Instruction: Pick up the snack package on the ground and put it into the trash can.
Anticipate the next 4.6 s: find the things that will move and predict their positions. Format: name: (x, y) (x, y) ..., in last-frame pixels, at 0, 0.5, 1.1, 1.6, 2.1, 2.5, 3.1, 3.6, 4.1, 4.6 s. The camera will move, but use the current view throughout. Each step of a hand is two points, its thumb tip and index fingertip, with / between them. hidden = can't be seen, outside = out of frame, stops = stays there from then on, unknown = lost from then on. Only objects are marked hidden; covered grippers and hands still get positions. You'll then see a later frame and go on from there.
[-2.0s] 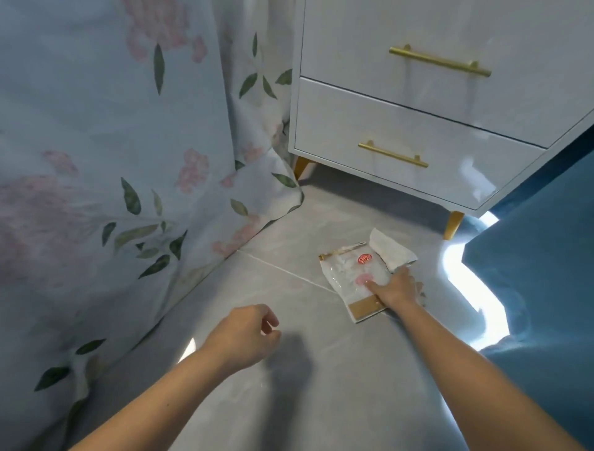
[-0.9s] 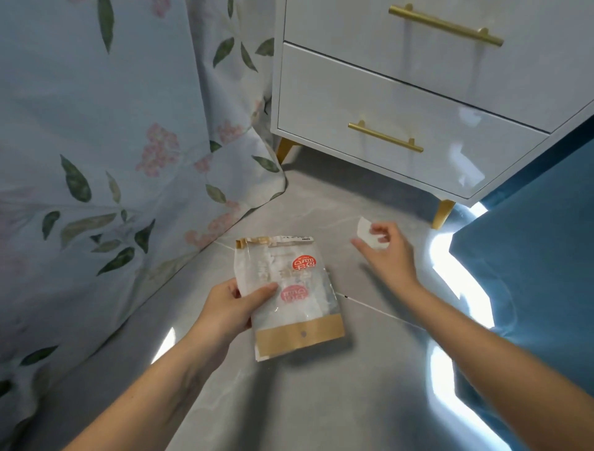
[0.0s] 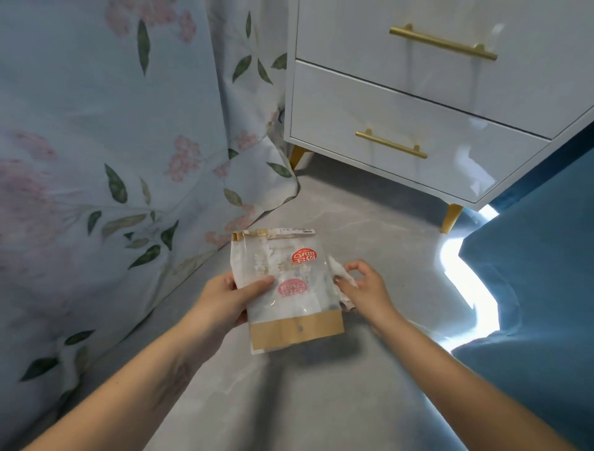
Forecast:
white and tan snack pouch: (288, 289) outside hidden hidden hidden hidden hidden hidden hidden hidden
left hand: (272, 280)/(273, 277) (28, 327)/(58, 309) unknown
right hand: (335, 281)/(341, 275) (74, 351)/(106, 290) unknown

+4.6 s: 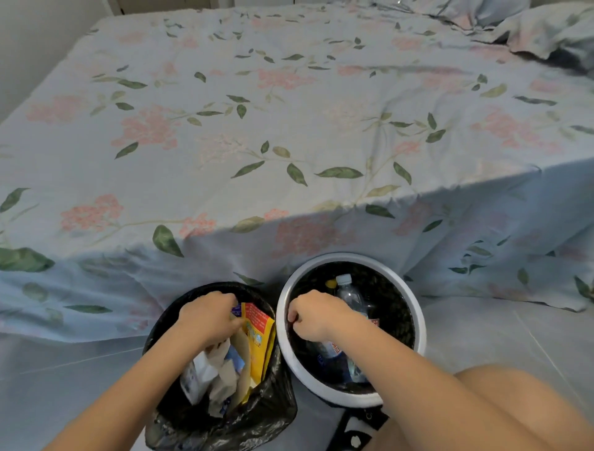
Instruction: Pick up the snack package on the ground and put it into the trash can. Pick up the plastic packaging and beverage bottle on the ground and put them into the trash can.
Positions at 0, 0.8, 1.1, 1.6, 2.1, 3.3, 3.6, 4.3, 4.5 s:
yellow panda wrapper with clear plastic packaging: hidden outside outside outside outside outside outside outside (573, 432)
left hand: (245, 318)/(236, 304) outside/(582, 388) outside outside (566, 444)/(561, 447) outside outside outside/(544, 443) (551, 427)/(533, 408)
right hand: (298, 319)/(290, 320) outside outside outside outside outside outside outside outside

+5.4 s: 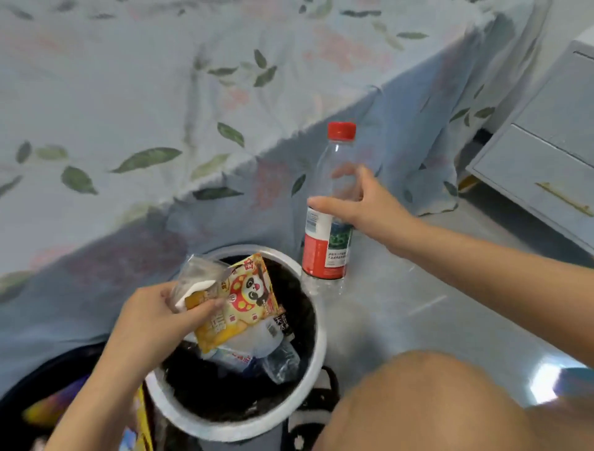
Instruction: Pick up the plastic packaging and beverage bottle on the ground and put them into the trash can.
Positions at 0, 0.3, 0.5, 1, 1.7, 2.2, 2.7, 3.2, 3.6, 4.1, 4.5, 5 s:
yellow panda wrapper with clear plastic packaging: (232, 302) (134, 350) (101, 379) (61, 406) outside outside outside outside outside stops
red-capped water bottle: (331, 212) (240, 295) (243, 328) (218, 351) stops
left hand: (227, 302)/(211, 312) (148, 344)/(132, 360) (122, 374)/(111, 385) (83, 402)/(80, 405) outside/(34, 407) outside outside (116, 412)/(85, 418) (46, 416)/(47, 399) (284, 264)/(276, 267) (412, 291)/(411, 292) (450, 298)/(446, 301)
right hand: (309, 201)/(328, 176) (203, 284)/(232, 242) (197, 327)/(227, 282) (192, 350)/(207, 291) outside/(7, 359) outside/(13, 413) outside (120, 432)/(103, 447) (120, 421)/(102, 435) (384, 242)/(375, 240) (516, 385)/(503, 377) outside

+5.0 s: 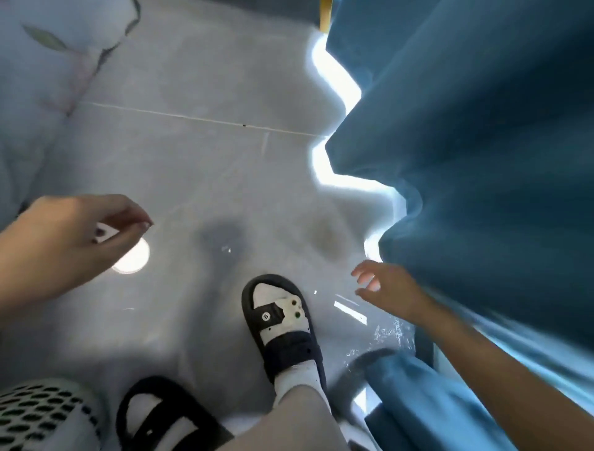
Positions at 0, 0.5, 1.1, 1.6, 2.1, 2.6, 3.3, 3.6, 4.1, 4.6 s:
clear plastic film: (381, 342) (381, 342) (320, 298) hidden hidden hidden outside outside hidden hidden
left hand: (139, 223)/(151, 222) (154, 234)/(167, 224) (136, 242)/(142, 240) outside unknown
right hand: (355, 293)/(352, 279) (363, 364)/(404, 315) (323, 291)/(333, 301) unknown

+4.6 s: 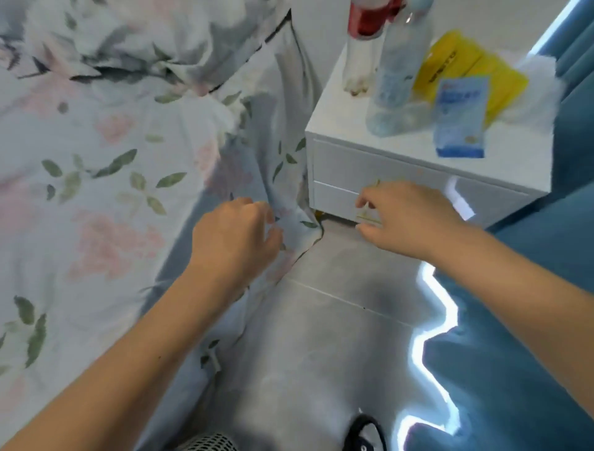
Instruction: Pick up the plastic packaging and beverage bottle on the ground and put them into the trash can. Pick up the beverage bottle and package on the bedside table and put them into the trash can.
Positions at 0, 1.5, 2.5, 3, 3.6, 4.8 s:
small yellow-capped bottle with red label: (364, 45) (270, 34) outside outside outside outside
pale blue-capped water bottle: (399, 70) (343, 27) outside outside outside outside
left hand: (281, 221)/(269, 212) outside outside outside outside (112, 315)/(118, 325)
right hand: (355, 218)/(355, 199) outside outside outside outside (159, 277)/(166, 276)

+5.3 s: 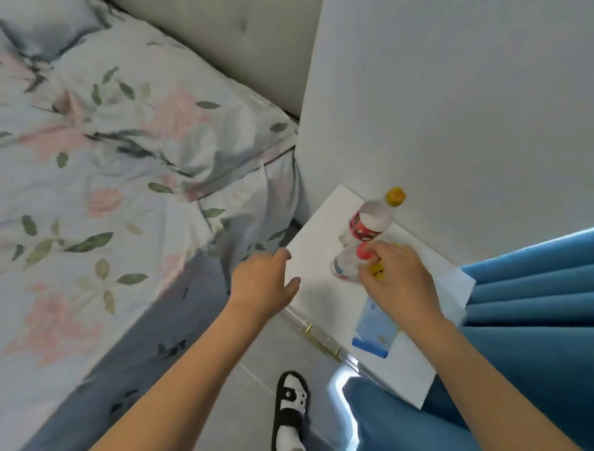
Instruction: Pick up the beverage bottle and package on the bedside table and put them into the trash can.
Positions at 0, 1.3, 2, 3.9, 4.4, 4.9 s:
red-capped water bottle: (352, 262) (124, 379) outside outside stops
tall yellow-capped cola bottle with red label: (371, 219) (150, 301) outside outside stops
left hand: (300, 272)/(289, 251) (40, 445)/(36, 434) outside outside outside outside
right hand: (363, 260)/(363, 248) (24, 369)/(40, 330) outside outside outside/(187, 428) outside/(203, 435)

